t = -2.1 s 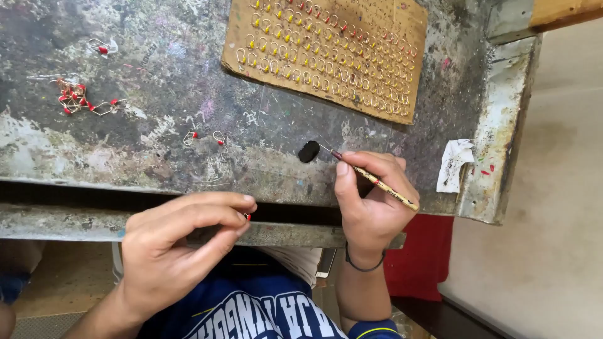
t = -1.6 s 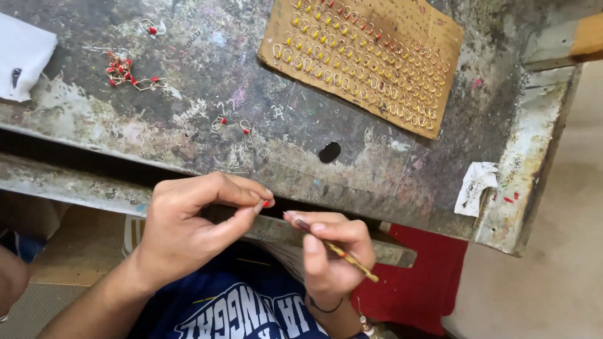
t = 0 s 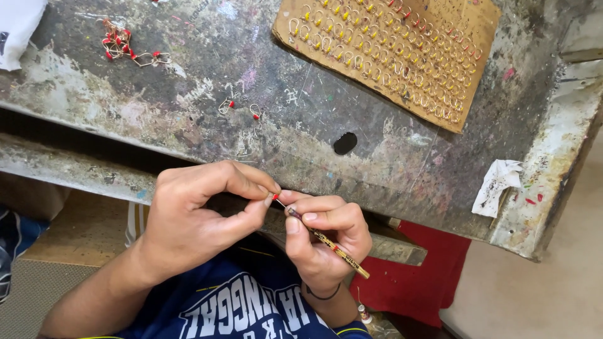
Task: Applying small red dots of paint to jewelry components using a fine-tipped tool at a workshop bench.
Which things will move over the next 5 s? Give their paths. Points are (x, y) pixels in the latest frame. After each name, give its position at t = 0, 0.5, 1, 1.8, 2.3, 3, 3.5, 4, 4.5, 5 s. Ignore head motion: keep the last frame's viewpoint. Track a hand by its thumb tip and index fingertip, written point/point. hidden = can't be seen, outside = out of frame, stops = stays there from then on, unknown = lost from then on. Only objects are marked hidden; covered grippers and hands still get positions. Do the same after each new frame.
fine-tipped paint tool with yellow patterned handle: (323, 238) (323, 239) (325, 238) (324, 237) (324, 238) (324, 238) (323, 238) (323, 238) (336, 242) (400, 185)
small hook earring with red bead: (275, 197) (274, 197) (275, 198) (274, 198) (275, 198) (274, 198) (273, 198) (273, 198) (271, 199) (263, 204)
right hand: (290, 218)/(310, 224) (290, 218)/(309, 224) (293, 216)/(312, 223) (292, 216)/(310, 222) (292, 216)/(310, 222) (293, 216)/(311, 223) (293, 216)/(311, 223) (292, 216)/(309, 222) (310, 221)/(325, 223) (376, 160)/(378, 160)

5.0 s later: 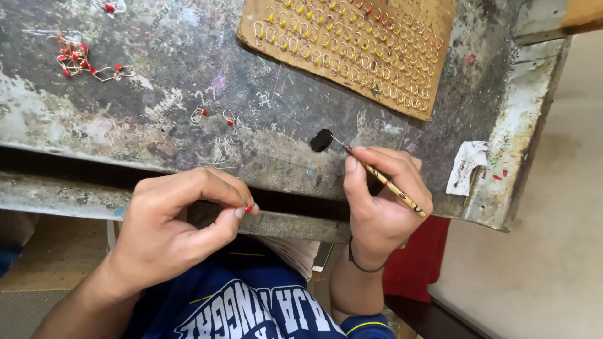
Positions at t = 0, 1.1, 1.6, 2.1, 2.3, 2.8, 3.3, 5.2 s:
fine-tipped paint tool with yellow patterned handle: (379, 176) (303, 246) (302, 243) (301, 243) (301, 243) (301, 245) (301, 244) (360, 258)
left hand: (241, 205)/(240, 211) (234, 214)/(231, 220) stops
right hand: (354, 154)/(357, 155) (271, 233)/(288, 234) (269, 230)/(287, 231) (267, 231)/(286, 230) (268, 231)/(286, 232) (269, 233)/(286, 233) (268, 232)/(284, 231) (330, 242)/(344, 245)

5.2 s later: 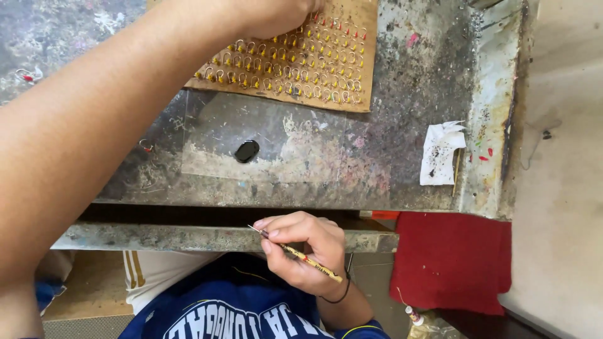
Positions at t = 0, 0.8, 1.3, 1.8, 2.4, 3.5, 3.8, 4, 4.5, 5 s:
fine-tipped paint tool with yellow patterned handle: (296, 253) (365, 245) (432, 197) (343, 215) (301, 167) (244, 246) (242, 241) stops
small hook earring with red bead: (147, 146) (147, 146) hidden hidden hidden (199, 212) stops
right hand: (262, 240)/(275, 241) (333, 217)/(348, 219) (424, 176)/(431, 179) (317, 196)/(326, 193) (279, 154)/(280, 156) (215, 231)/(229, 232) (213, 229)/(227, 229) stops

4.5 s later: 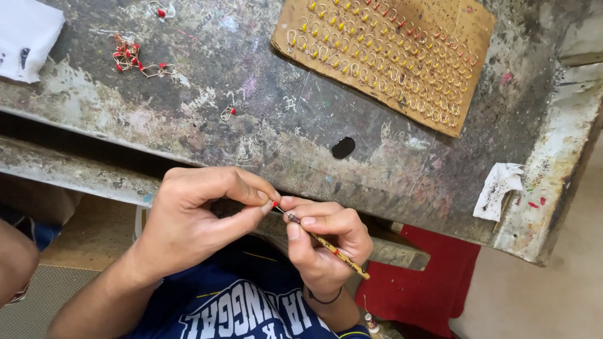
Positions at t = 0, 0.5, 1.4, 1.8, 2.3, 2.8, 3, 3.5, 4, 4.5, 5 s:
fine-tipped paint tool with yellow patterned handle: (324, 243) (324, 243) (357, 250) (401, 193) (402, 195) (326, 245) (327, 244) (327, 243) (326, 241) (381, 243) (397, 189)
right hand: (291, 222)/(306, 226) (292, 223)/(306, 227) (328, 222)/(341, 227) (378, 169)/(380, 165) (378, 170)/(380, 169) (296, 224)/(312, 231) (295, 223)/(311, 230) (295, 222)/(311, 227) (294, 222)/(311, 227) (344, 216)/(358, 217) (373, 163)/(373, 163)

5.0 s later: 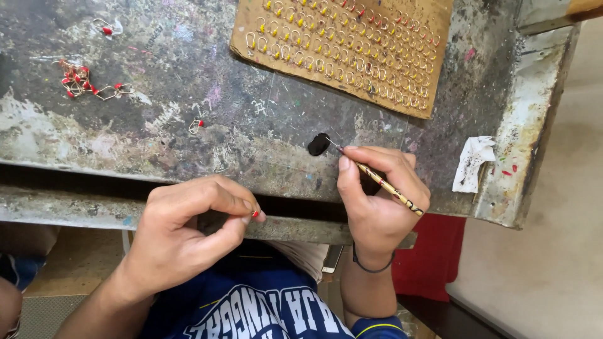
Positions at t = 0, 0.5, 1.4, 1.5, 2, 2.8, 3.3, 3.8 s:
fine-tipped paint tool with yellow patterned handle: (375, 177) (341, 258) (302, 247) stops
small hook earring with red bead: (255, 214) (248, 219) stops
left hand: (244, 214)/(246, 220) (239, 217)/(236, 226) (233, 220)/(232, 227) stops
right hand: (349, 154)/(349, 154) (307, 243)/(323, 239) (270, 234)/(285, 234) (269, 234)/(284, 234) (269, 235)/(284, 235) (269, 237)/(285, 235) stops

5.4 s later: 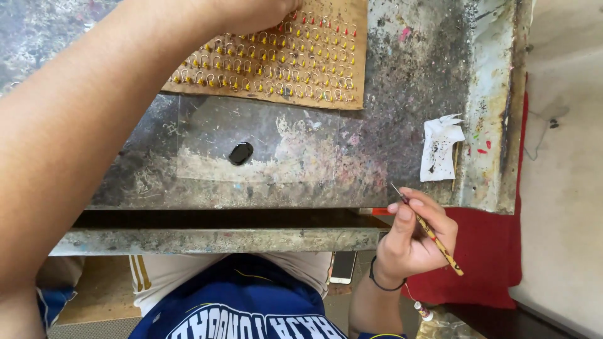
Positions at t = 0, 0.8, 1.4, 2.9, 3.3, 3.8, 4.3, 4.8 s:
fine-tipped paint tool with yellow patterned handle: (428, 230) (437, 238) (319, 212) (275, 272) (237, 257) (236, 252) stops
right hand: (409, 207)/(418, 206) (421, 216)/(430, 213) (294, 192)/(297, 192) (254, 248)/(262, 244) (209, 241)/(223, 243) stops

